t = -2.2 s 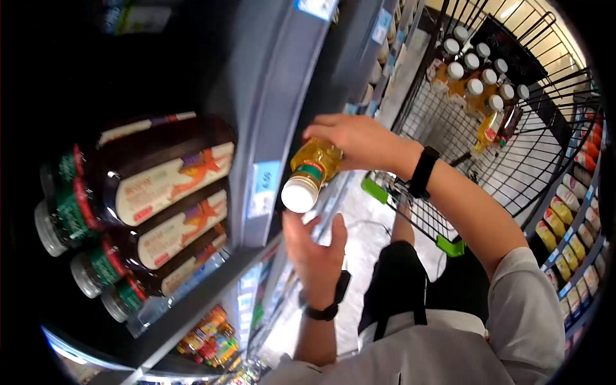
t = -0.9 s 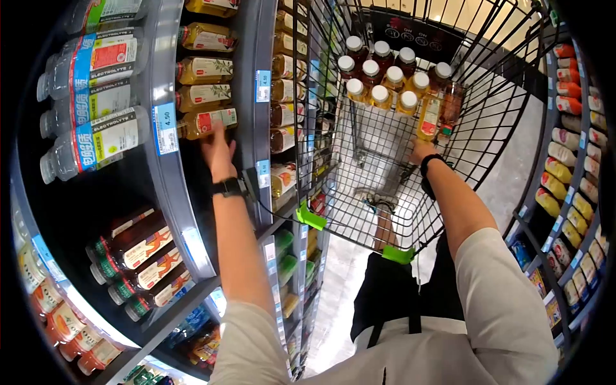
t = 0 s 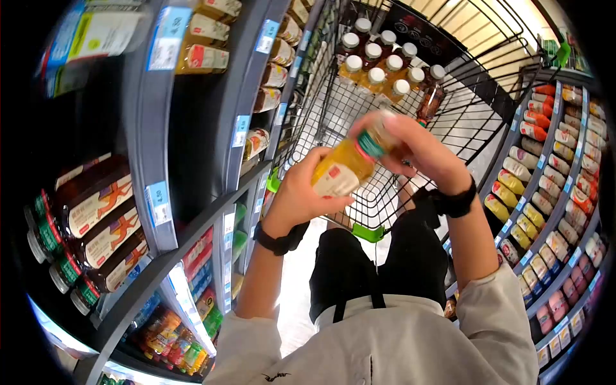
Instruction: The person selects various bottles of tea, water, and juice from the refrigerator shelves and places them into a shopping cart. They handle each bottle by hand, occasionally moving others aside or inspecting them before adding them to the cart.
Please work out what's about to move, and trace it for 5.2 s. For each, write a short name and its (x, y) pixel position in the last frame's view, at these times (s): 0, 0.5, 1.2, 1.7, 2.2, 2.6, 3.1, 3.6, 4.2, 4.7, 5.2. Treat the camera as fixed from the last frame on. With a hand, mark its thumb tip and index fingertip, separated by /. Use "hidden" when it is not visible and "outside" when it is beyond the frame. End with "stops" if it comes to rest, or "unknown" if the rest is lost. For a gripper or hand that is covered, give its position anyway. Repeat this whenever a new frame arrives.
yellow tea bottle with white cap: (350, 162) (195, 179) (196, 90) stops
yellow tea bottle with white cap: (396, 92) (396, 92) (397, 92) (388, 106) (295, 154) (188, 177) (196, 120) stops
yellow tea bottle with white cap: (372, 81) (372, 81) (372, 81) (372, 81) (372, 81) (372, 81) (372, 81) (366, 82) (302, 171) (195, 183) (194, 148)
left hand: (350, 195)/(337, 155) (221, 175)/(200, 159) (204, 77)/(175, 80) (362, 148)/(354, 117) (321, 166)/(290, 131) (196, 169)/(194, 155) (196, 111)/(177, 105) (367, 111)/(354, 84) (300, 172)/(284, 156) (200, 179)/(193, 167) (189, 149)/(170, 150)
right hand: (379, 126)/(359, 136) (224, 194)/(204, 161) (396, 95)/(405, 79) (393, 102)/(404, 92) (303, 168)/(300, 130) (188, 181)/(179, 146) (290, 109)/(285, 104) (371, 87)/(376, 76) (310, 208)/(290, 183) (196, 199)/(185, 169) (265, 139)/(258, 134)

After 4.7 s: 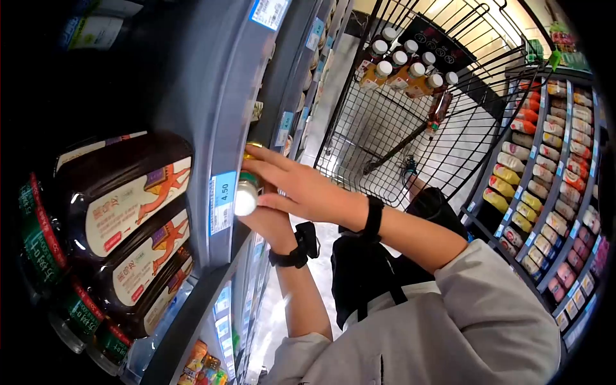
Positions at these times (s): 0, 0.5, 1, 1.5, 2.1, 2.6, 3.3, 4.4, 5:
yellow tea bottle with white cap: (249, 181) (238, 143) (242, 137) stops
yellow tea bottle with white cap: (376, 76) (376, 76) (377, 73) (408, 92) (259, 217) (246, 211) (230, 170) (244, 151) (244, 151)
yellow tea bottle with white cap: (425, 87) (425, 87) (425, 87) (425, 87) (425, 87) (425, 87) (425, 87) (390, 93) (276, 26)
left hand: (251, 178)/(235, 165) (230, 145)/(201, 147) (230, 142)/(194, 145) (267, 170)/(238, 166) (250, 219)/(241, 199) (252, 191)/(233, 182) (224, 169)/(204, 174) (405, 83)/(373, 60) (305, 18)/(277, 27)
right hand: (258, 198)/(243, 162) (339, 131)/(328, 126) (383, 77)/(379, 63) (424, 101)/(422, 85) (276, 244)/(240, 220) (259, 205)/(235, 169) (350, 130)/(341, 123) (438, 68)/(425, 24) (293, 31)/(294, 7)

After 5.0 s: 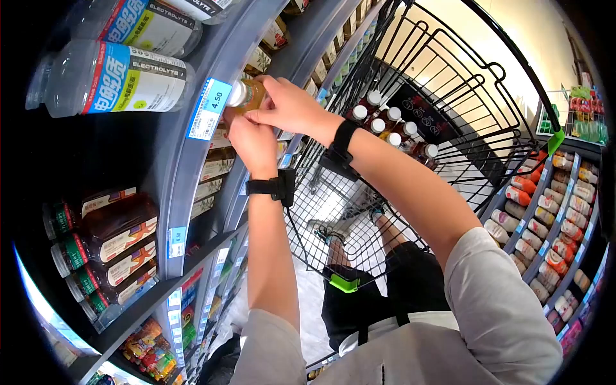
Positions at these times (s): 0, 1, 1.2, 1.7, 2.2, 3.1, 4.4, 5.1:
yellow tea bottle with white cap: (391, 141) (385, 139) (381, 157) (300, 91) (266, 69) (267, 80) stops
dark red tea bottle with white cap: (375, 128) (375, 128) (375, 128) (375, 128) (375, 128) (375, 128) (375, 128) (424, 38)
black wire shopping cart with green corners: (380, 173) (380, 173) (380, 173) (380, 173) (380, 173) (378, 163) (415, 105) (415, 93)
left hand: (264, 98)/(243, 104) (373, 185)/(370, 173) (372, 185)/(357, 153) (322, 97)/(280, 78) (293, 97)/(257, 78) (312, 246)/(310, 241) (360, 171)/(366, 175) (362, 136)/(352, 130)
right hand: (248, 115)/(261, 83) (385, 141)/(389, 135) (384, 160)/(385, 147) (304, 113)/(305, 66) (267, 80)/(269, 43) (534, 105)/(545, 85) (498, 38)/(500, 20) (427, 33)/(427, 26)

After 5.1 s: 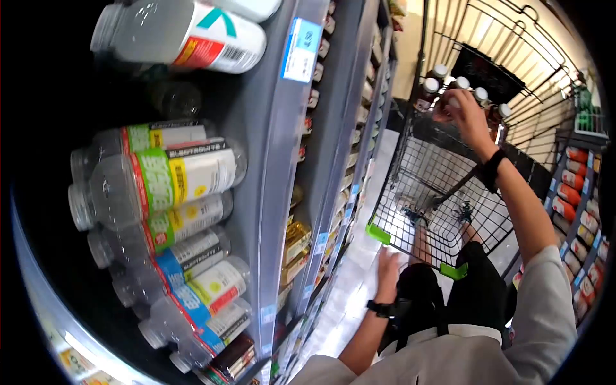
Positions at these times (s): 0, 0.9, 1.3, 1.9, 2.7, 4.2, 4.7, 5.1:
dark red tea bottle with white cap: (447, 107) (326, 136) (327, 123) (330, 118) stops
dark red tea bottle with white cap: (425, 94) (425, 94) (425, 94) (435, 86) (350, 81) (332, 107) stops
dark red tea bottle with white cap: (493, 145) (493, 145) (493, 145) (493, 145) (493, 145) (486, 145) (460, 129) (404, 54)
left hand: (396, 249)/(388, 238) (344, 132)/(316, 128) (335, 127)/(298, 127) (431, 156)/(414, 145) (370, 68)/(346, 56) (444, 159)/(445, 161) (457, 143)/(445, 111) (426, 67)/(391, 48)
right hand: (449, 103)/(448, 92) (360, 160)/(345, 120) (428, 96)/(424, 88) (441, 82)/(441, 68) (363, 73)/(352, 39) (476, 164)/(479, 163) (478, 119)/(473, 108) (408, 54)/(412, 33)

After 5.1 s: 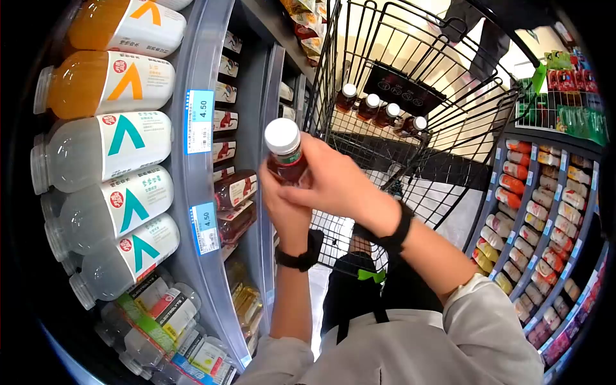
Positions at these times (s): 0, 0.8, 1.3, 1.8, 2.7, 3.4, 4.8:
dark red tea bottle with white cap: (287, 159) (225, 189) (235, 193) stops
dark red tea bottle with white cap: (412, 127) (412, 127) (411, 126) (381, 140) (229, 156) (234, 158) (234, 158)
dark red tea bottle with white cap: (387, 116) (387, 116) (387, 116) (387, 116) (387, 116) (386, 121) (237, 135)
left hand: (312, 166)/(275, 150) (266, 185)/(258, 169) (333, 164)/(339, 157) (391, 166)/(363, 133) (285, 156)/(257, 137) (371, 149)/(362, 135) (307, 172)/(307, 161)
right hand: (284, 180)/(291, 136) (233, 178)/(221, 139) (410, 129)/(410, 121) (393, 116)/(395, 108) (228, 142)/(220, 114) (392, 107)/(399, 100) (313, 86)/(309, 78)

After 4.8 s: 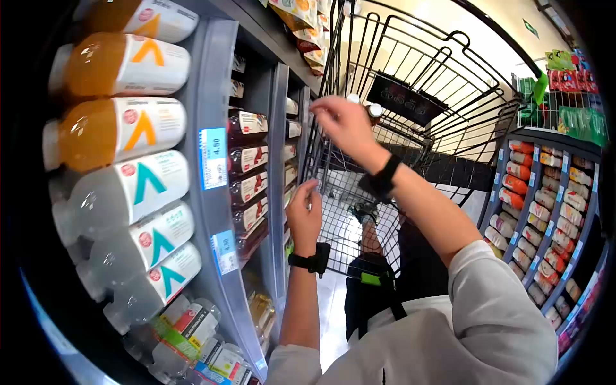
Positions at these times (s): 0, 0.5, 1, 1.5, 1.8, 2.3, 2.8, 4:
dark red tea bottle with white cap: (372, 114) (372, 113) (313, 100) (248, 120) stops
dark red tea bottle with white cap: (352, 101) (352, 101) (352, 101) (352, 101) (352, 101) (347, 101) (341, 143) (257, 99)
left hand: (315, 189)/(314, 179) (369, 146)/(364, 138) (322, 103)/(278, 97) (290, 122)/(253, 115) (301, 143)/(286, 127) (347, 151)/(344, 142) (356, 129)/(321, 105) (275, 74)/(240, 76)
right hand: (319, 110)/(314, 102) (374, 120)/(375, 105) (324, 103)/(317, 69) (234, 111)/(231, 90) (265, 95)/(257, 76) (342, 96)/(350, 86) (332, 115)/(326, 94) (269, 65)/(273, 71)

